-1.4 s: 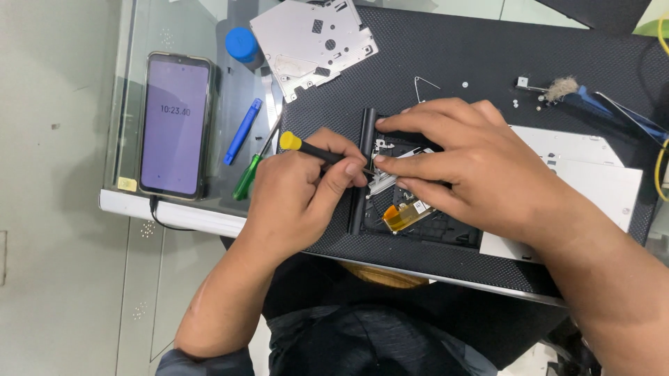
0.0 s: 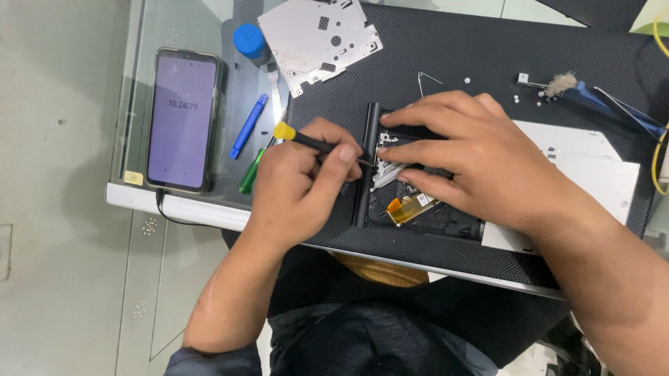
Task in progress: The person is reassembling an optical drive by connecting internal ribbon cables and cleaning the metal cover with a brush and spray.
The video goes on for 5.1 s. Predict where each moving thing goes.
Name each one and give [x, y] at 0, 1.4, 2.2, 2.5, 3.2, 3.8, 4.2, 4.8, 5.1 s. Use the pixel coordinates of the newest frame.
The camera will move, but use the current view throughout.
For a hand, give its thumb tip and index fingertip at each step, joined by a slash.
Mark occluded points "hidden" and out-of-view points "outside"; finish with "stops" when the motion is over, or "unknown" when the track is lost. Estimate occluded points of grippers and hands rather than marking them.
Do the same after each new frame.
left hand: [347, 147]/[356, 157] [355, 152]/[366, 180] [352, 148]/[361, 160] [353, 150]/[364, 163] [354, 152]/[363, 170] [333, 140]/[345, 150] [333, 149]/[343, 156] [337, 148]/[349, 153] [335, 147]/[347, 152]
right hand: [402, 178]/[383, 157] [396, 171]/[388, 163] [397, 171]/[388, 163] [396, 171]/[387, 161] [395, 171]/[389, 161] [392, 164]/[388, 150] [384, 158]/[389, 156] [391, 153]/[387, 151] [390, 152]/[386, 151]

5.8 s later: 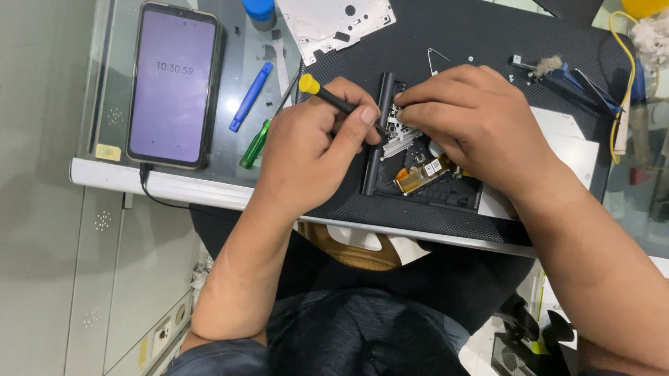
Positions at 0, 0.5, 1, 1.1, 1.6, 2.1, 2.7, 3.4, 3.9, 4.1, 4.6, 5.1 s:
black precision screwdriver with yellow cap: [339, 103] [342, 105] [358, 123] [359, 124] [355, 121] [355, 122] [358, 125] [358, 121] [355, 115] [354, 116] [351, 113] [348, 112]
left hand: [370, 110]/[374, 118] [369, 111]/[374, 122] [386, 125]/[368, 143] [388, 125]/[380, 134] [382, 123]/[374, 147] [384, 123]/[378, 141] [387, 126]/[372, 139] [386, 123]/[381, 137] [384, 118]/[381, 132] [384, 119]/[381, 133] [383, 115]/[383, 127] [379, 114]/[382, 129]
right hand: [414, 113]/[403, 119] [420, 110]/[403, 120] [427, 108]/[405, 119] [425, 109]/[404, 119] [431, 109]/[405, 119] [426, 114]/[409, 116] [417, 114]/[413, 120] [420, 122]/[412, 120] [420, 124]/[413, 121] [422, 123]/[414, 122] [413, 129]/[423, 125] [408, 130]/[418, 124]

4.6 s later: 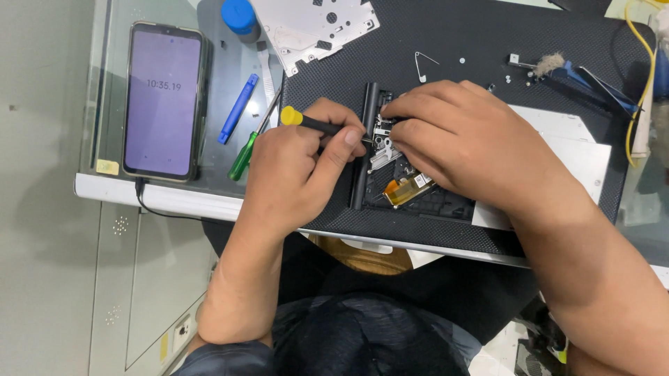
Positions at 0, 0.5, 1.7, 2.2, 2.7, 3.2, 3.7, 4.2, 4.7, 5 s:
black precision screwdriver with yellow cap: [324, 127] [320, 126] [329, 136] [310, 127] [323, 133] stops
left hand: [354, 129]/[361, 139] [350, 128]/[358, 142] [356, 139]/[363, 147] [339, 126]/[353, 136] [351, 136]/[356, 155] [346, 134]/[355, 136] [347, 132]/[356, 140] stops
right hand: [396, 139]/[406, 134] [390, 140]/[400, 134] [389, 147]/[392, 137] [381, 157]/[396, 138] [390, 130]/[397, 132] [403, 117]/[393, 131] [396, 144]/[388, 134] [392, 148]/[388, 127] [401, 136]/[384, 134] [392, 140]/[384, 136]

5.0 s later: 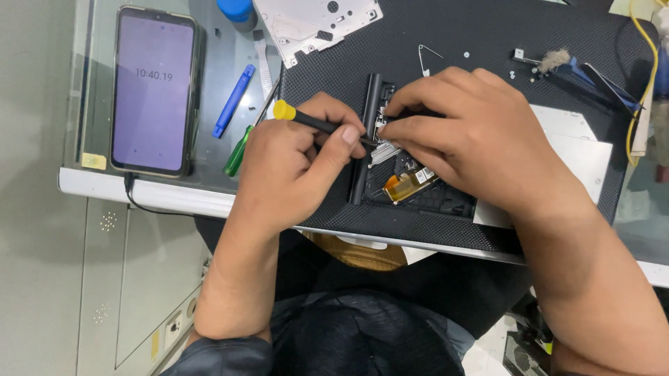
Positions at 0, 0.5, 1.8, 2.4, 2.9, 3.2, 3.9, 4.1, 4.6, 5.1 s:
black precision screwdriver with yellow cap: [321, 125] [318, 123] [313, 126] [334, 138] [309, 121] [308, 121] [308, 120] [306, 119] stops
left hand: [352, 130]/[360, 140] [347, 126]/[355, 131] [344, 125]/[353, 131] [362, 139]/[361, 149] [337, 121]/[346, 131] stops
right hand: [394, 136]/[386, 132] [388, 133]/[384, 135] [380, 137]/[388, 139] [378, 136]/[393, 138] [371, 137]/[390, 137] [371, 137]/[398, 138] [376, 138]/[382, 138] [382, 143]/[377, 137] [389, 141]/[377, 135] [375, 135]/[382, 137]

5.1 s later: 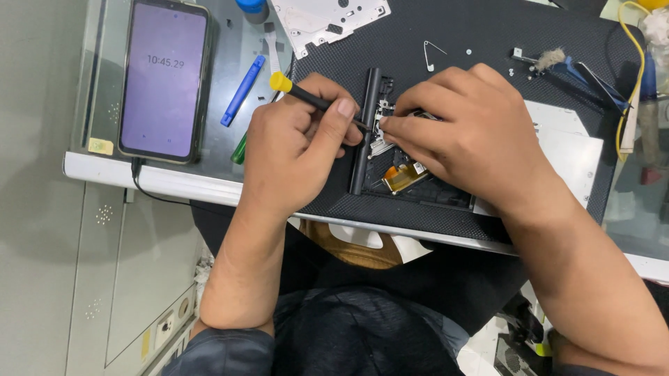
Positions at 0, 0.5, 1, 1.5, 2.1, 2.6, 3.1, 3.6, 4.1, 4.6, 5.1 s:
black precision screwdriver with yellow cap: [316, 101] [321, 100] [321, 104] [320, 104] [319, 105] [319, 104] [321, 104] [327, 113] [339, 108] [341, 108] [335, 110]
left hand: [346, 102]/[354, 113] [353, 105]/[357, 116] [347, 110]/[354, 125] [348, 111]/[353, 123] [347, 111]/[352, 123] [346, 110]/[351, 125] [348, 112]/[356, 122] [350, 118]/[363, 113] [363, 117]/[364, 147] [365, 117]/[367, 146] [362, 115]/[365, 140]
right hand: [382, 124]/[388, 126] [383, 130]/[396, 128] [375, 155]/[400, 130] [377, 145]/[391, 132] [385, 143]/[387, 142] [390, 143]/[393, 132] [408, 120]/[407, 118] [402, 129]/[402, 127] [403, 133]/[399, 126] [391, 138]/[387, 124] [392, 142]/[391, 127]

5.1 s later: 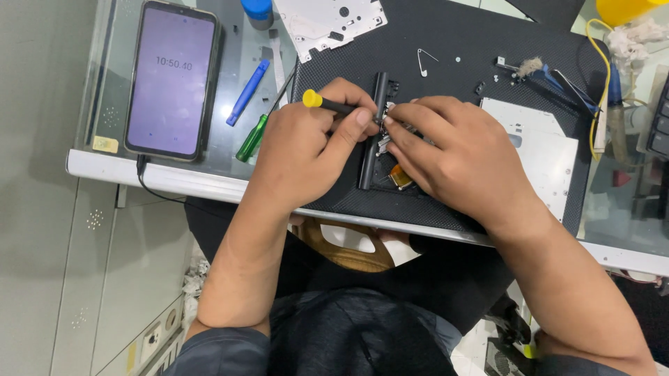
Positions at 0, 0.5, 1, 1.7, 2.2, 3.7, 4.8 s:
black precision screwdriver with yellow cap: [339, 108] [345, 120] [349, 124] [350, 122] [348, 123] [380, 128] [402, 163]
perforated silver metal cover plate: [329, 19] [329, 19] [329, 19] [329, 19] [329, 19] [329, 19] [545, 44]
left hand: [365, 111]/[366, 137] [364, 118]/[373, 105] [365, 119]/[374, 106] [367, 117]/[375, 108] [366, 119]/[375, 107] [378, 165]/[363, 94] [525, 93]/outside
right hand: [391, 139]/[390, 125] [418, 148]/[388, 126] [408, 149]/[391, 134] [407, 140]/[394, 129] [415, 136]/[399, 125] [627, 46]/[617, 27] [616, 64]/outside

